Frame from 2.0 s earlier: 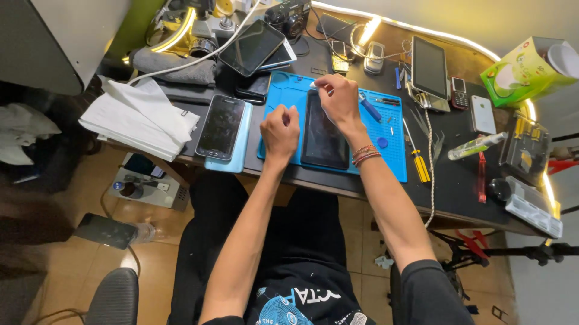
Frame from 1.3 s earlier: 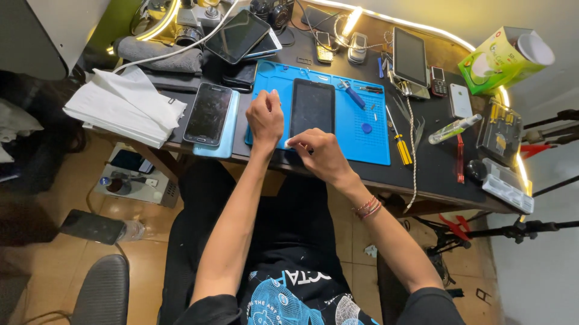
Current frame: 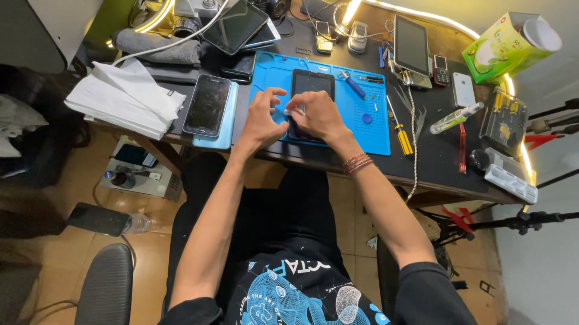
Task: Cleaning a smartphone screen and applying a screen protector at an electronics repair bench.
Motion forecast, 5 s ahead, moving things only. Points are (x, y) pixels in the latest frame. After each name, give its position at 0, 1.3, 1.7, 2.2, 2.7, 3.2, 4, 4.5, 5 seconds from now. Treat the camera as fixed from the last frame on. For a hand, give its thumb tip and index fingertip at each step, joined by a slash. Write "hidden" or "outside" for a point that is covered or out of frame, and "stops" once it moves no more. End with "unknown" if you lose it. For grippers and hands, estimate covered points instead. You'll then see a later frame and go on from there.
small white tissue wad: (288, 112) (290, 136) (291, 85) (295, 129) (302, 90) (303, 123) (307, 99) (315, 94) (319, 100)
left hand: (284, 125)/(285, 95) (287, 140)/(289, 94) (286, 139)/(289, 94) (292, 140)/(287, 90) (293, 141)/(289, 93) (299, 137)/(292, 91) stops
right hand: (292, 110)/(289, 109) (294, 137)/(288, 137) (293, 84)/(293, 84) (299, 132)/(296, 129) (306, 91)/(303, 89) (308, 126)/(303, 122) (312, 101)/(308, 97) (319, 92)/(317, 91) (325, 98)/(321, 96)

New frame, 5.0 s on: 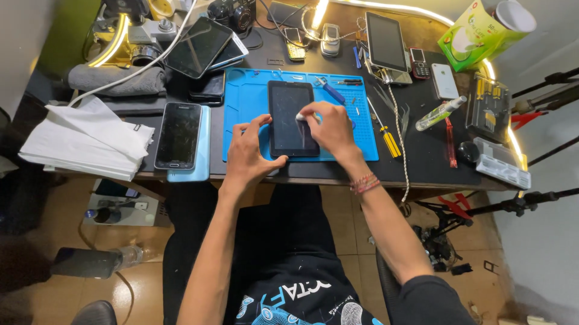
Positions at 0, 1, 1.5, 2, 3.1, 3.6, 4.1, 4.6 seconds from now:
small white tissue wad: (299, 117) (303, 110) (298, 109) (287, 79) (312, 94) (308, 123) (314, 118) (311, 98)
right hand: (306, 115)/(301, 114) (307, 110)/(304, 110) (302, 109)/(296, 106) (292, 82)/(287, 79) (318, 96)/(313, 92) (314, 126)/(309, 124) (316, 119)/(313, 106) (315, 96)/(315, 92)

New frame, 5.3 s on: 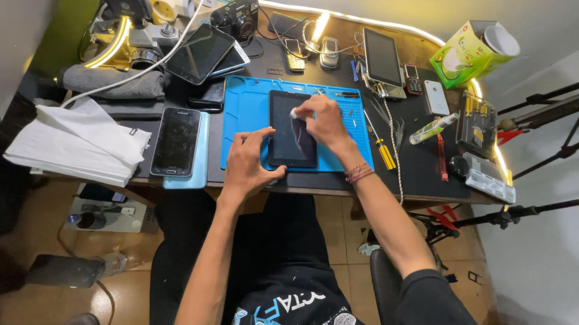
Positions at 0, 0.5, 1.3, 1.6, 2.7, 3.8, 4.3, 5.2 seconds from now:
small white tissue wad: (295, 113) (307, 128) (307, 148) (268, 158) (288, 123) (278, 159) (302, 96) (298, 133)
left hand: (284, 168)/(273, 133) (284, 171)/(275, 133) (273, 173)/(273, 127) (272, 174)/(275, 129) (250, 152)/(268, 129) (238, 154)/(259, 132) (238, 159)/(260, 134) (239, 161)/(260, 135)
right hand: (302, 113)/(295, 115) (310, 131)/(309, 128) (316, 149)/(310, 150) (273, 158)/(271, 162) (294, 126)/(289, 124) (286, 161)/(279, 162) (304, 99)/(301, 97) (302, 140)/(301, 132)

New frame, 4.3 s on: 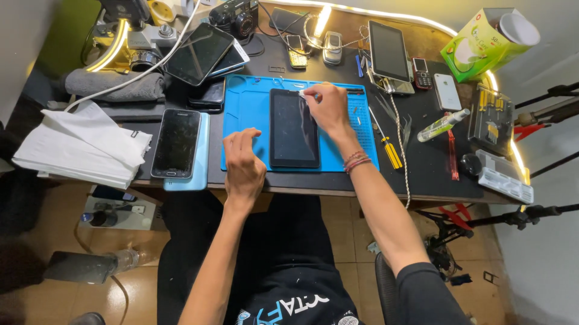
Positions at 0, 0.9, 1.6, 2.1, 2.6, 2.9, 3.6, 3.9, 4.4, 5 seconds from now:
small white tissue wad: (303, 94) (298, 133) (307, 170) (273, 133) (216, 85) (219, 85) (263, 75) (272, 86) (264, 91) (251, 133)
black smartphone: (200, 53) (200, 53) (200, 53) (200, 53) (200, 53) (197, 52) (234, 116) (247, 122) stops
left hand: (238, 160)/(259, 135) (238, 162)/(259, 135) (239, 160)/(259, 136) (239, 159)/(257, 134) (203, 98)/(177, 85) (187, 76)/(161, 73) (239, 149)/(204, 134) (255, 151)/(229, 140) (251, 156)/(225, 134) (251, 157)/(224, 126)
right hand: (306, 96)/(302, 94) (301, 140)/(300, 132) (314, 170)/(307, 165) (277, 138)/(272, 132) (220, 90)/(219, 84) (226, 90)/(220, 83) (266, 78)/(265, 70) (276, 88)/(273, 83) (270, 94)/(265, 89) (261, 137)/(255, 137)

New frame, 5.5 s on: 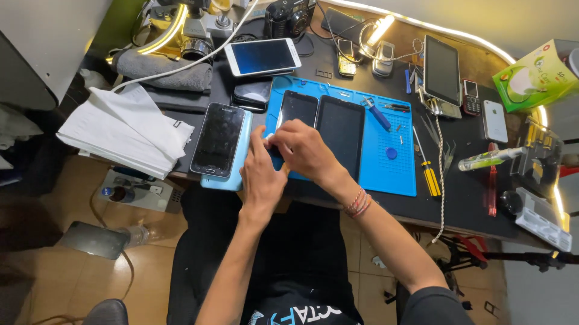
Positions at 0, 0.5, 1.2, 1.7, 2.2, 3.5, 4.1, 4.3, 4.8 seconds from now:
small white tissue wad: (270, 138) (289, 95) (295, 132) (297, 129) (298, 140) (299, 125) (276, 151) (274, 151) (290, 95)
right hand: (276, 140)/(272, 144) (293, 97)/(290, 98) (300, 133)/(300, 135) (301, 130)/(299, 132) (310, 138)/(302, 131) (303, 127)/(304, 130) (280, 152)/(282, 155) (279, 153)/(281, 155) (293, 98)/(294, 98)

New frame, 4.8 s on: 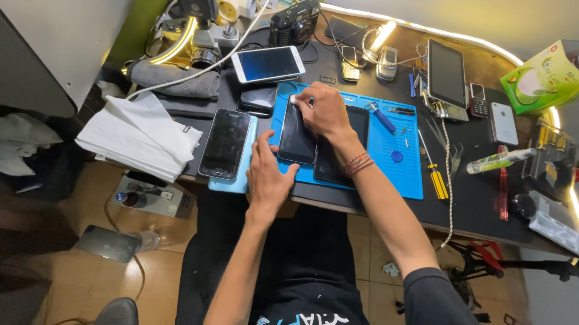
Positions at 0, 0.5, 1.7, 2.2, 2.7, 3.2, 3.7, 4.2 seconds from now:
small white tissue wad: (293, 98) (286, 152) (270, 146) (237, 122) (245, 130) (238, 122) (214, 157) (237, 148)
left hand: (294, 167)/(271, 131) (292, 168)/(272, 134) (239, 168)/(200, 133) (243, 174)/(199, 143) (243, 178)/(204, 152) (245, 176)/(203, 149) (246, 178)/(183, 145) (247, 174)/(194, 139)
right hand: (296, 100)/(297, 101) (291, 153)/(290, 156) (277, 151)/(273, 146) (244, 126)/(243, 125) (254, 129)/(253, 132) (245, 123)/(247, 125) (221, 162)/(220, 159) (242, 151)/(239, 147)

